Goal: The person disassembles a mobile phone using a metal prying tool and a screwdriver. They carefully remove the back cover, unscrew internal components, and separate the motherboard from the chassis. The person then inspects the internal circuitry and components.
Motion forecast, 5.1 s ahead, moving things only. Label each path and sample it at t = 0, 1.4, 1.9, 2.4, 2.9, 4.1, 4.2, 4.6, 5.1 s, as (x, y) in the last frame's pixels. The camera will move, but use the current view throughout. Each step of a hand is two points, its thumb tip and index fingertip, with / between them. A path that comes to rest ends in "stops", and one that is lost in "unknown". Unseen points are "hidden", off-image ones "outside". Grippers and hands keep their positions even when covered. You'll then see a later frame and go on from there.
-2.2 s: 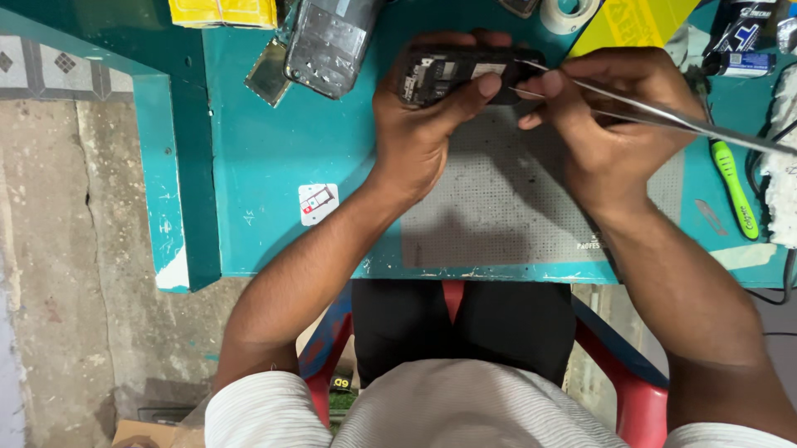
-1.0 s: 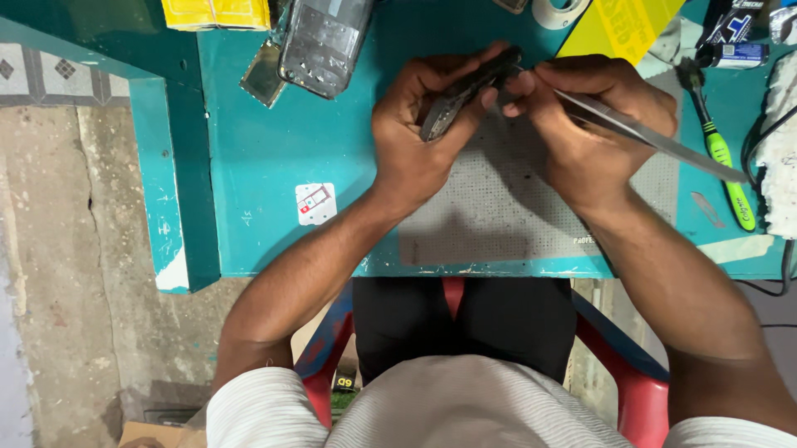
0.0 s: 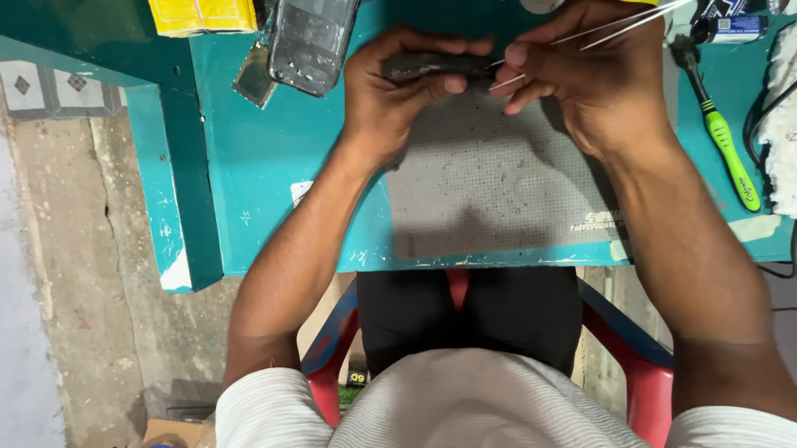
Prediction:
black mobile phone: (438, 66) (435, 34) (429, 27) (431, 27) (424, 38) (438, 36) (434, 37) (420, 35) (430, 44)
metal tweezers: (604, 31) (581, 70) (580, 99) (555, 114) (577, 84) (584, 89) (582, 85) (585, 102) (527, 112)
left hand: (461, 81)/(456, 51) (458, 68)/(419, 4) (421, 40)/(399, 12) (429, 43)/(408, 16) (438, 56)/(416, 25) (476, 61)/(426, 17) (473, 63)/(422, 17) (456, 48)/(408, 17) (450, 58)/(439, 35)
right hand: (525, 49)/(527, 46) (501, 58)/(501, 62) (506, 68)/(507, 58) (487, 78)/(495, 64) (496, 68)/(493, 65) (509, 63)/(520, 47) (513, 64)/(521, 47) (524, 54)/(524, 29) (476, 72)/(495, 51)

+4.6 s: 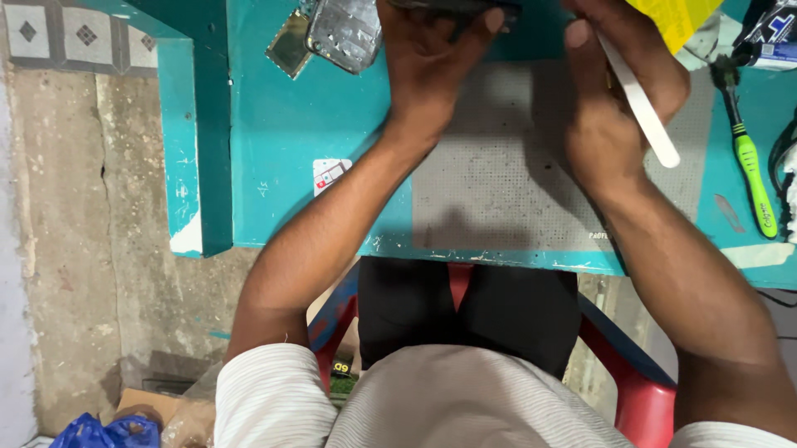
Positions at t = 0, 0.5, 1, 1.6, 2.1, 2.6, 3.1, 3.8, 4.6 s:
black mobile phone: (456, 6) (468, 16) (489, 21) (558, 118) (554, 82) (520, 57) (511, 87) (486, 75) (486, 102)
metal tweezers: (633, 93) (567, 99) (613, 84) (625, 82) (611, 62) (605, 98) (616, 92) (656, 89) (660, 76)
left hand: (493, 24)/outside (487, 34)/(477, 7) (491, 41)/(463, 1) (504, 93)/(508, 91) (543, 122)/(549, 36) (508, 90)/(512, 25) (497, 91)/(507, 25) (488, 92)/(507, 38) (502, 127)/(527, 93)
right hand: (572, 35)/(577, 6) (515, 51)/(542, 29) (549, 29)/(569, 21) (562, 38)/(561, 43) (572, 9)/(567, 14) (512, 101)/(548, 35) (540, 62)/(557, 18) (570, 80)/(586, 75) (571, 98)/(588, 95)

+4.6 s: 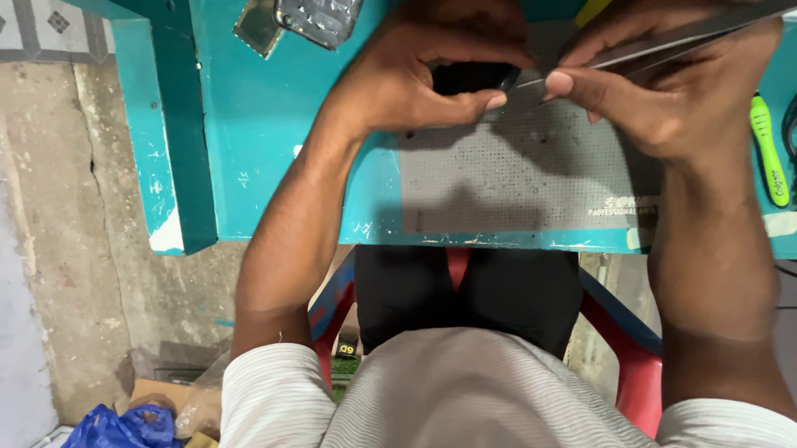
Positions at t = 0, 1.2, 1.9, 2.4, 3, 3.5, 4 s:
black mobile phone: (473, 78) (460, 66) (462, 58) (460, 75) (463, 81) (470, 74) (469, 73)
metal tweezers: (660, 42) (571, 115) (592, 54) (593, 43) (592, 100) (579, 110) (570, 114)
left hand: (491, 106)/(517, 67) (457, 19)/(462, 20) outside/(477, 11) (477, 16)/(501, 35) (492, 29)/(509, 48) (475, 17)/(502, 42) (473, 18)/(500, 39)
right hand: (563, 71)/(582, 67) (487, 88)/(512, 68) (510, 49)/(520, 38) (512, 51)/(522, 46) (488, 75)/(502, 65) (484, 78)/(499, 70) (481, 80)/(492, 72)

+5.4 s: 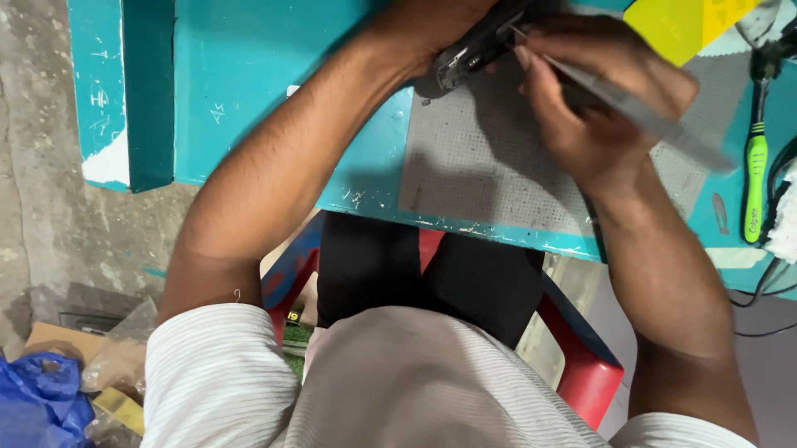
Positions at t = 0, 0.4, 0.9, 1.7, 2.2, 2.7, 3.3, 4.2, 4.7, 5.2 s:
black mobile phone: (488, 40) (489, 43) (488, 55) (489, 73) (480, 69) (477, 63) (491, 56) (512, 65) (502, 23) outside
metal tweezers: (625, 103) (597, 122) (621, 107) (639, 44) (641, 62) (607, 37) (626, 63) (621, 135) (650, 32) (619, 94)
left hand: outside/(522, 16) outside/(523, 18) outside/(551, 5) (563, 23)/(555, 48) (555, 10)/(547, 38) (548, 7)/(534, 44) (548, 6)/(557, 44) (578, 9)/(592, 28) outside outside
right hand: (526, 47)/(541, 35) (517, 48)/(530, 38) (518, 55)/(529, 42) (547, 43)/(546, 45) (523, 56)/(525, 52) (556, 33)/(540, 35) (558, 49)/(570, 35) (563, 104)/(598, 78) (609, 63)/(626, 64) unknown

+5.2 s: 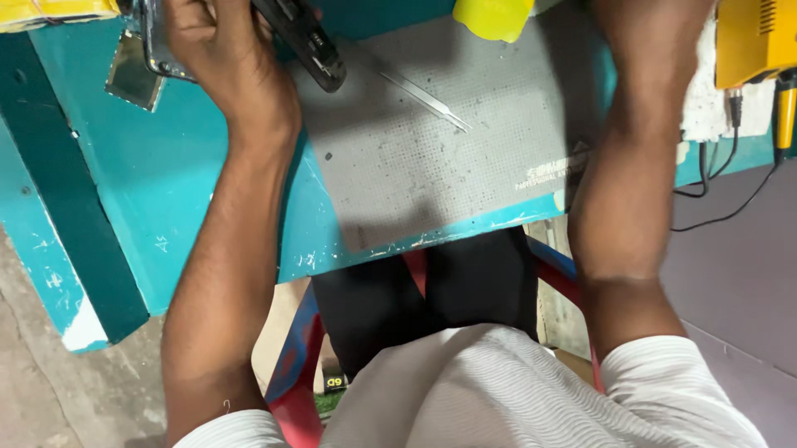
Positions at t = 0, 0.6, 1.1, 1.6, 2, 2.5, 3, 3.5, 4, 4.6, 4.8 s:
black mobile phone: (303, 37) (380, 53) (364, 135) (378, 182) (393, 186) (392, 188) (391, 189) (388, 192) (392, 196) (393, 193) (393, 190)
blue and orange screwdriver: hidden hidden hidden (514, 125) (511, 196) (507, 199) (450, 215) (442, 189) (448, 194) (457, 181) (443, 190)
left hand: outside (337, 16)/(330, 17) (380, 154)/(338, 121) (382, 212)/(348, 175) (389, 217)/(359, 177) (390, 215)/(361, 177) (388, 218)/(361, 182) (384, 216)/(357, 183) (392, 220)/(358, 182) (390, 216)/(359, 179) (389, 213)/(359, 177)

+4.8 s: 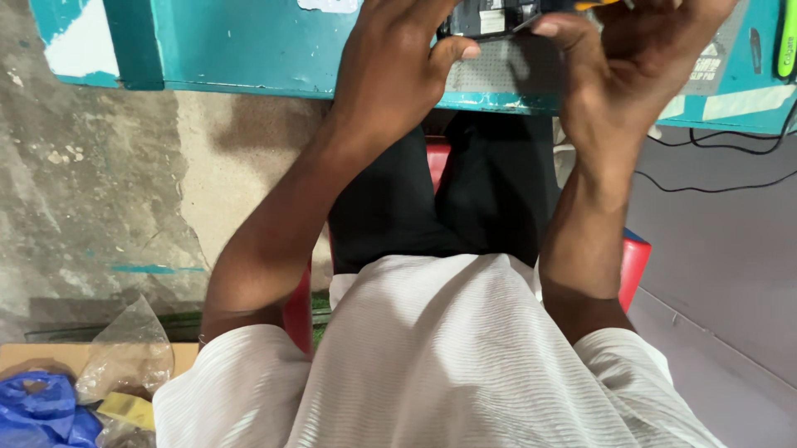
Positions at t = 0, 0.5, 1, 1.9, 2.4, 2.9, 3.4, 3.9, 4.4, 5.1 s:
blue and orange screwdriver: (573, 5) outside (607, 3) outside outside outside outside outside outside outside
right hand: (549, 29)/outside (570, 30)/outside (573, 47)/outside (555, 33)/outside (558, 31)/outside (560, 29)/outside (574, 29)/outside (558, 40)/outside (544, 34)/outside (560, 41)/outside

